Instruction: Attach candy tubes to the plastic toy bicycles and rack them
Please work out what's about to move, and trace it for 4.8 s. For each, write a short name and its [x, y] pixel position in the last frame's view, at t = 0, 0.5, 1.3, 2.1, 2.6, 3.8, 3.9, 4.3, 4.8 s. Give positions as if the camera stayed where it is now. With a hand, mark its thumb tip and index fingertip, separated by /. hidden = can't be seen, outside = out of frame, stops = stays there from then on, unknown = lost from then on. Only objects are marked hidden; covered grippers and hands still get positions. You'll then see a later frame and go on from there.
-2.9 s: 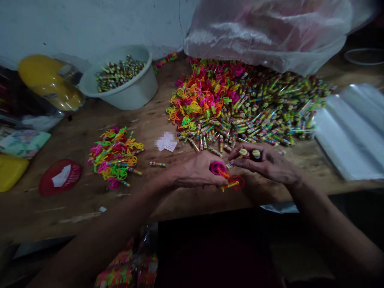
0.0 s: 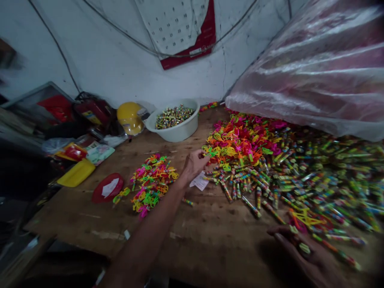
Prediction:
green toy bicycle with red and yellow wheels: [208, 158] [233, 205] [246, 216] [247, 228] [148, 167] [123, 174] stops
candy tube: [294, 231] [247, 214] [260, 224] [266, 244] hidden hidden hidden hidden hidden
candy tube: [305, 249] [268, 235] [290, 259] [290, 277] [289, 258] [278, 251] [271, 253] [272, 248] [273, 243]
candy tube: [188, 202] [188, 202] [188, 202] [188, 202] [188, 202] [188, 202] [188, 202] [217, 215] [226, 216]
white paper slips: [200, 182] [200, 182] [200, 182] [200, 182] [200, 182] [218, 187] stops
left hand: [210, 159]/[210, 159] [231, 208]/[229, 208] [251, 219]/[254, 223] [257, 230]/[252, 235] [157, 175]/[153, 176] [215, 186]/[206, 174] [201, 184]/[197, 174] [190, 182]/[187, 174] [211, 154]/[206, 155]
right hand: [278, 238]/[272, 234] [250, 230]/[243, 220] [268, 238]/[265, 228] [287, 267]/[264, 239] [270, 246]/[262, 230] [263, 241]/[255, 229] [258, 239]/[250, 226] [226, 222]/[218, 218] unknown

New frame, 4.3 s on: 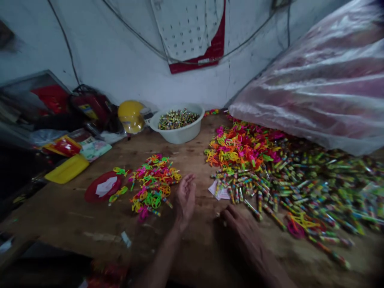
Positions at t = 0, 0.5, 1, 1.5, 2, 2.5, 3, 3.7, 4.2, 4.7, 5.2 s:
orange toy bicycle with red and yellow wheels: hidden [212, 155] [215, 171] [240, 210] [250, 213] [259, 235] [262, 243] [267, 255] [264, 259] [190, 198] hidden
candy tube: [276, 247] [277, 242] [278, 237] [270, 236] [296, 242] [291, 256] [294, 272] [301, 282] [288, 263] [277, 248] [278, 249]
candy tube: [221, 216] [231, 217] [243, 218] [257, 219] [277, 224] [264, 232] [266, 239] [273, 250] [267, 255] [201, 197] hidden
left hand: [196, 182]/[193, 174] [215, 157]/[209, 158] [217, 174]/[215, 171] [244, 210]/[245, 208] [250, 212]/[248, 212] [255, 229]/[261, 232] [260, 236]/[265, 239] [268, 249]/[270, 251] [266, 252]/[265, 252] [192, 197]/[189, 197] [209, 163]/[207, 158]

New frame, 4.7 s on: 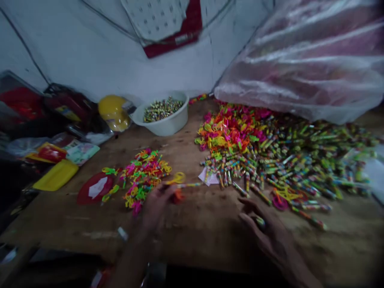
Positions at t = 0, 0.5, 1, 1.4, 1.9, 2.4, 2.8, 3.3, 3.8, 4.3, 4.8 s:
yellow toy bicycle with pink and lime wheels: hidden hidden [200, 135] [225, 186] [242, 207] [248, 215] [248, 221] [251, 223] [160, 176] hidden hidden
candy tube: [260, 222] [262, 222] [251, 212] [242, 204] [259, 212] [258, 219] [258, 224] [259, 224] [171, 179] hidden hidden
left hand: [177, 186]/[175, 186] [196, 150]/[195, 145] [196, 140]/[197, 138] [221, 183]/[220, 180] [244, 209]/[242, 205] [248, 216]/[250, 215] [248, 222]/[253, 220] [252, 223]/[252, 222] [163, 176]/[161, 179] [195, 135]/[193, 133] [201, 132]/[200, 133]

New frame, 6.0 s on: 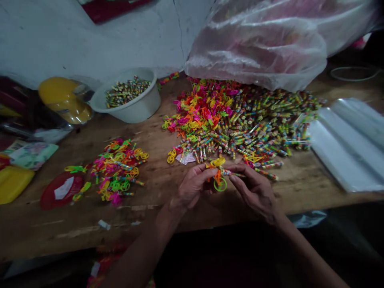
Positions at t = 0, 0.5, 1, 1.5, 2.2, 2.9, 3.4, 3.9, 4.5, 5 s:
orange toy bicycle with green and yellow wheels: [218, 175] [220, 179] [222, 189] [172, 171] hidden hidden hidden hidden hidden hidden
yellow toy bicycle with red and yellow wheels: [175, 154] [175, 154] [175, 154] [175, 154] [174, 153] [190, 175] [206, 183] [212, 186] [212, 192] hidden
candy tube: [227, 173] [227, 176] [228, 186] [184, 165] hidden hidden hidden hidden hidden hidden
candy tube: hidden hidden hidden hidden [212, 166] [212, 173] [213, 178] [217, 182] [217, 188] hidden
left hand: [219, 171]/[221, 173] [220, 176]/[224, 179] [223, 185]/[227, 186] [169, 168]/[171, 169] [175, 154]/[174, 155] [190, 176]/[195, 172] [204, 183]/[209, 181] [211, 184]/[217, 184] [214, 190]/[215, 191] unknown
right hand: [231, 178]/[226, 172] [234, 184]/[229, 177] [234, 190]/[228, 186] [228, 185]/[224, 171] [231, 177]/[227, 172] [213, 174]/[213, 172] [217, 181]/[214, 176] [221, 181]/[216, 179] [222, 192]/[215, 191] [201, 164]/[199, 163]

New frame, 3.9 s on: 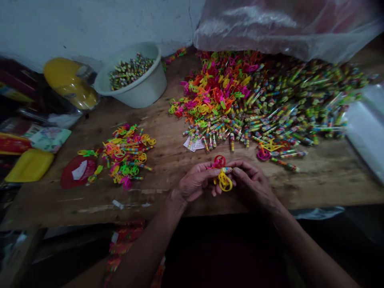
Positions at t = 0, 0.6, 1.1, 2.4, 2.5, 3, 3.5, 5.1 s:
pink toy bicycle with orange and green wheels: hidden hidden hidden [182, 144] [193, 155] [217, 170] [215, 167] [225, 193]
candy tube: hidden hidden [205, 143] [211, 162] [214, 162] [236, 162] [225, 166] [232, 189]
right hand: [233, 169]/[227, 167] [234, 181]/[227, 179] [210, 150]/[208, 150] [214, 170]/[212, 162] [216, 169]/[211, 160] [242, 170]/[236, 161] [232, 174]/[227, 165] [241, 198]/[230, 195]

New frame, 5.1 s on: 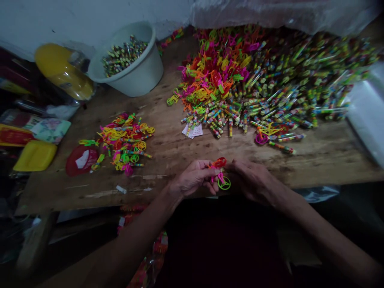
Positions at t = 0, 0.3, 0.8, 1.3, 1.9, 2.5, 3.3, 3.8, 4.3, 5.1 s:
pink toy bicycle with orange and green wheels: [220, 174] [173, 150] hidden hidden hidden hidden hidden hidden hidden hidden
yellow toy bicycle with lime wheels: [174, 98] [174, 98] [174, 98] [164, 94] [198, 144] [218, 148] [218, 153] [225, 159] [215, 172] [98, 129]
candy tube: [227, 170] [186, 146] hidden hidden hidden hidden hidden hidden hidden hidden
candy tube: hidden hidden hidden hidden [229, 131] [228, 141] [224, 149] [229, 155] [221, 168] hidden
left hand: [223, 171]/[222, 174] [171, 146]/[171, 153] [165, 95]/[161, 91] [167, 98]/[170, 103] [195, 144]/[199, 143] [217, 145]/[221, 145] [219, 149]/[221, 151] [229, 155]/[231, 152] [219, 166]/[222, 165] [97, 124]/[94, 122]
right hand: [235, 178]/[225, 175] [236, 160]/[232, 148] unknown

